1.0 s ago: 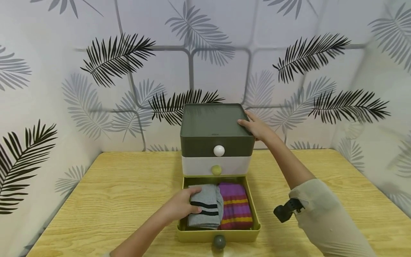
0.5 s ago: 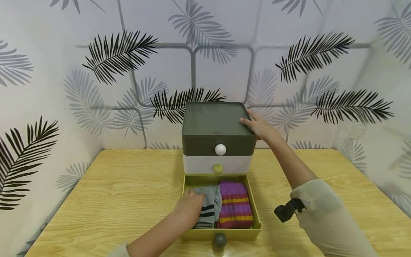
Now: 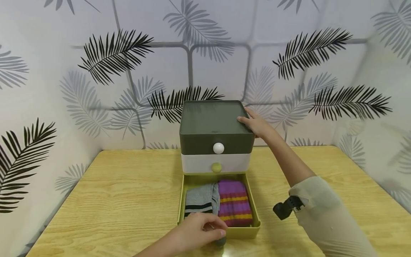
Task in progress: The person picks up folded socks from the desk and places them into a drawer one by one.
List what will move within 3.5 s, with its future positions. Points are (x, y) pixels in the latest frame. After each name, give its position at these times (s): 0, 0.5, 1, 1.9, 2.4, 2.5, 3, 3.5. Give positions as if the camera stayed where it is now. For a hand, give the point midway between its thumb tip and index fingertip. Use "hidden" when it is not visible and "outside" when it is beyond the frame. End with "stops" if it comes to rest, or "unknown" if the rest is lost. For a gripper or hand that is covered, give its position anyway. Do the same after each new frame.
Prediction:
folded grey socks with black stripes: (201, 203) (201, 203) (201, 203) (201, 193) (200, 185) (200, 184) hidden hidden
yellow-green drawer with dark knob: (218, 210) (218, 210) (218, 211) (217, 201) (216, 194) (216, 192) (215, 185) (214, 179)
left hand: (226, 221) (232, 240) (228, 233) (227, 216) (225, 200) (225, 198) (224, 184) (223, 178)

